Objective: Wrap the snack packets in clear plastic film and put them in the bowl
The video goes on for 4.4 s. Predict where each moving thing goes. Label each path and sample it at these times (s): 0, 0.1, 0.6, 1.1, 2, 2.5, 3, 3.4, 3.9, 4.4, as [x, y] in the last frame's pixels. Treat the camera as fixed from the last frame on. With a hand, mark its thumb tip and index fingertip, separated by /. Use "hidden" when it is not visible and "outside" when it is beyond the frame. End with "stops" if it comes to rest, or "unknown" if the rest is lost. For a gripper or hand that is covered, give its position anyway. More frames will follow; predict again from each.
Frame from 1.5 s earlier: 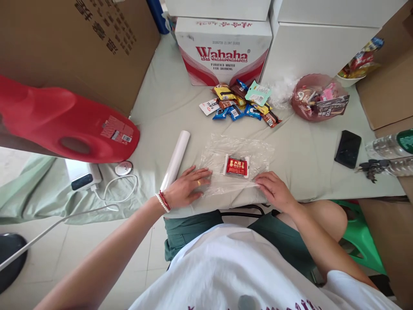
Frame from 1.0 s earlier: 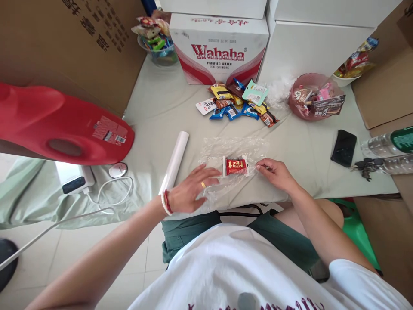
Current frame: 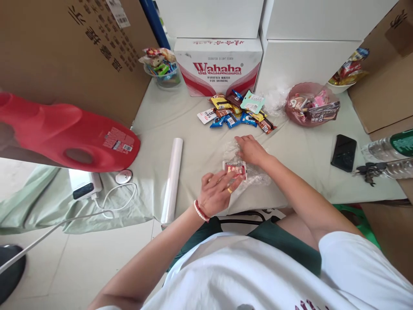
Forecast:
red snack packet: [235, 170] [236, 171] [240, 174] [234, 171] [233, 171] [233, 172] [234, 172] [227, 161] [224, 160] [224, 170]
clear plastic film sheet: [240, 166] [242, 168] [246, 169] [233, 169] [234, 166] [236, 165] [237, 165] [225, 161] [221, 158] [217, 167]
roll of plastic film: [172, 181] [172, 181] [172, 181] [196, 179] [184, 178] [132, 167] [138, 174] stops
left hand: [224, 190]/[237, 182] [222, 185]/[238, 174] [228, 176]/[254, 171] [202, 177]/[210, 170] [199, 173]/[201, 163] [148, 167]/[153, 161] [220, 157]/[214, 157] [198, 157]/[199, 161] [206, 177]/[209, 172] [184, 163]/[187, 167]
right hand: [238, 151]/[234, 139] [237, 151]/[233, 138] [252, 157]/[248, 153] [241, 184]/[238, 185] [239, 174]/[237, 173] [240, 173]/[237, 173] [242, 173]/[236, 174] [242, 175]/[236, 176] [233, 164]/[231, 166] [225, 163]/[221, 166]

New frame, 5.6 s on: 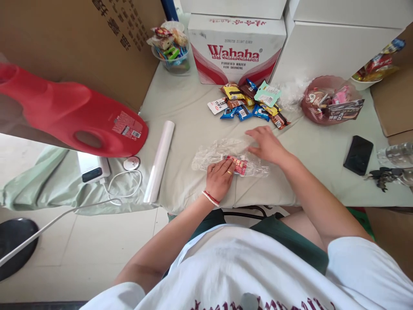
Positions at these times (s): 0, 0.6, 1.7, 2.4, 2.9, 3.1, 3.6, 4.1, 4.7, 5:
red snack packet: [237, 165] [236, 167] [228, 164] [227, 163] [228, 164] [228, 164] [230, 166] [234, 167] [220, 159] [222, 155]
clear plastic film sheet: [229, 160] [220, 159] [226, 159] [223, 160] [220, 161] [223, 162] [233, 163] [237, 166] [219, 157] [221, 154]
left hand: [232, 171]/[238, 164] [231, 172]/[239, 164] [195, 115]/[194, 117] [215, 154]/[212, 148] [204, 149]/[201, 146] [189, 134]/[191, 146] [229, 166]/[230, 165] [229, 175]/[240, 168] [213, 185]/[224, 176] [203, 186]/[207, 182]
right hand: [246, 148]/[246, 136] [237, 159]/[234, 158] [233, 162]/[230, 157] [233, 162]/[229, 156] [234, 170]/[224, 165] [232, 172]/[223, 166] [231, 175]/[224, 170] [249, 173]/[252, 166] [215, 163]/[221, 158] [220, 164]/[223, 155]

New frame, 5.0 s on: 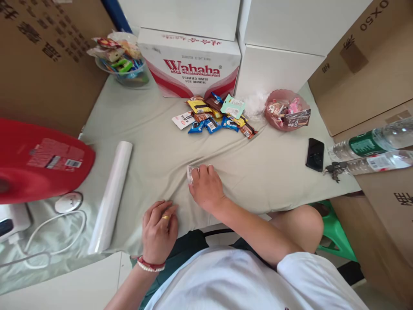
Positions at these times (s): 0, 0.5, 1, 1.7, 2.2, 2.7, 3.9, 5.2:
red snack packet: [192, 174] [243, 128] [280, 95] stops
clear plastic film sheet: [191, 173] [243, 128] [280, 95] stops
clear plastic film sheet: hidden hidden hidden hidden [252, 147] [221, 185] [218, 190] [218, 189]
left hand: [172, 213]/[177, 207] [179, 209]/[184, 203] [178, 209]/[184, 203] [179, 211]/[185, 204] [179, 214]/[182, 208] [227, 187]/[226, 191] [207, 189]/[210, 194] [191, 186]/[193, 182]

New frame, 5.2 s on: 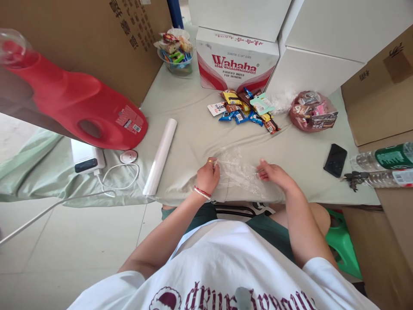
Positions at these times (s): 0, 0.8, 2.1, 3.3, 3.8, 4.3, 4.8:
clear plastic film sheet: [237, 171] [246, 163] [234, 158] [238, 157] [232, 156] [236, 160] [236, 160]
brown snack packet: hidden hidden hidden hidden hidden [248, 152] [261, 164]
left hand: [216, 163]/[217, 161] [229, 166]/[235, 162] unknown
right hand: [256, 165]/[256, 173] [262, 154]/[262, 145] [244, 166]/[244, 157] [244, 102]/[245, 100] [228, 88]/[228, 88] [249, 148]/[248, 148] [265, 160]/[264, 156]

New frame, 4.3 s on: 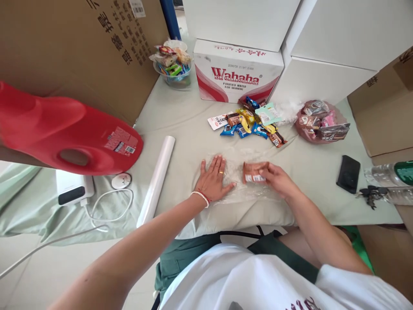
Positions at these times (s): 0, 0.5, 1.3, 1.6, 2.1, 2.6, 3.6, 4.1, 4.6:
clear plastic film sheet: [242, 177] [242, 177] [242, 177] [242, 177] [242, 186] [242, 186] [242, 172] [242, 173] [236, 179]
brown snack packet: [255, 173] [271, 187] [252, 186] [247, 182] [245, 184] [245, 184] [245, 184] [245, 184] [239, 183]
left hand: [234, 183]/[226, 160] [236, 184]/[225, 160] [223, 186]/[225, 169] [223, 186]/[222, 168] [206, 200]/[225, 186] [216, 193]/[217, 193] [222, 171]/[215, 162] [222, 168]/[217, 165] [221, 168]/[216, 169]
right hand: [257, 169]/[255, 167] [275, 183]/[273, 177] [255, 191]/[248, 176] [251, 188]/[244, 172] [265, 214]/[258, 209] [257, 219]/[255, 216] [245, 161]/[247, 150] [250, 159]/[257, 151] [239, 187]/[231, 181]

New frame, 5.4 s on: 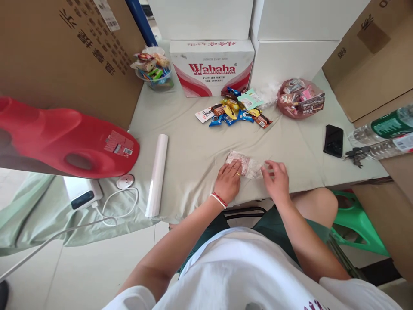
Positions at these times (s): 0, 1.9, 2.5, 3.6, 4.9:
roll of plastic film: [157, 175] [157, 175] [157, 175] hidden [331, 126]
clear blue bowl of snacks: [154, 69] [154, 69] [154, 66] [173, 119] [178, 112]
left hand: [238, 176]/[245, 166] [201, 185]/[204, 186] [168, 91]/[158, 73] [181, 148]/[174, 132] [243, 169]/[241, 160]
right hand: [259, 170]/[258, 166] [308, 69]/[309, 69] [260, 167]/[258, 162] [263, 166]/[258, 165] [319, 154]/[332, 142]

